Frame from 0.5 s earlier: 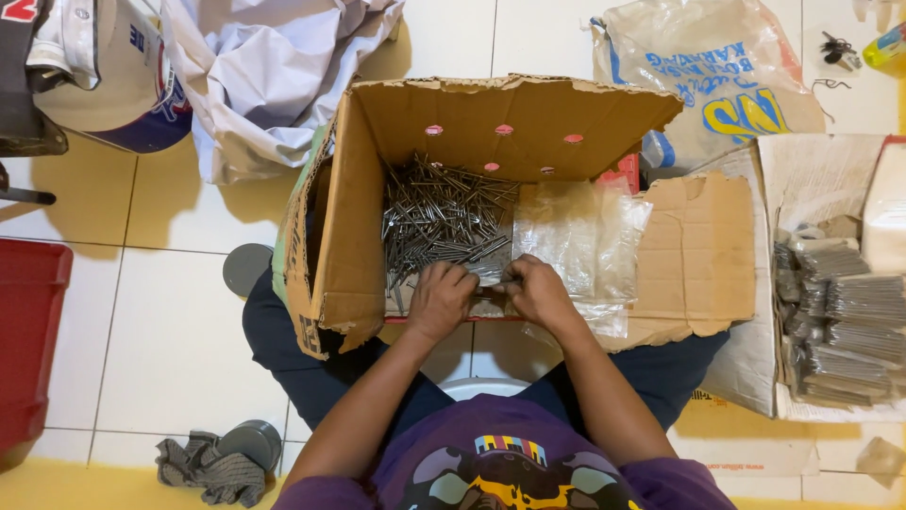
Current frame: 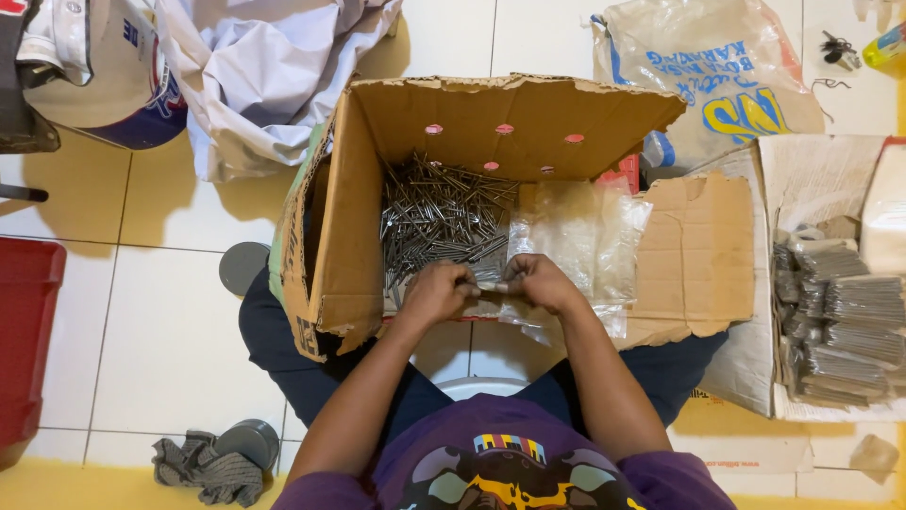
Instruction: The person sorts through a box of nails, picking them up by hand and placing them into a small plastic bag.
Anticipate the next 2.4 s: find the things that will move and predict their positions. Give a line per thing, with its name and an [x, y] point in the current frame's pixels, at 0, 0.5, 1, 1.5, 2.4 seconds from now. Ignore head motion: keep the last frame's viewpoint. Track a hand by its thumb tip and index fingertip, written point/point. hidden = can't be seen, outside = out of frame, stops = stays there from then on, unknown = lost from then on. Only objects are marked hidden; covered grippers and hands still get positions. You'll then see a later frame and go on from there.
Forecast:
small plastic bag of nails: [488, 276] [490, 267] [488, 259] [492, 255] [489, 245]
left hand: [471, 293]/[472, 289] [471, 286]/[477, 282] [472, 276]/[477, 275] [474, 272]/[477, 248] [500, 257]/[496, 245]
right hand: [501, 289]/[505, 281] [498, 300]/[492, 266] [497, 276]/[488, 254] [489, 265]/[486, 238] [505, 274]/[494, 227]

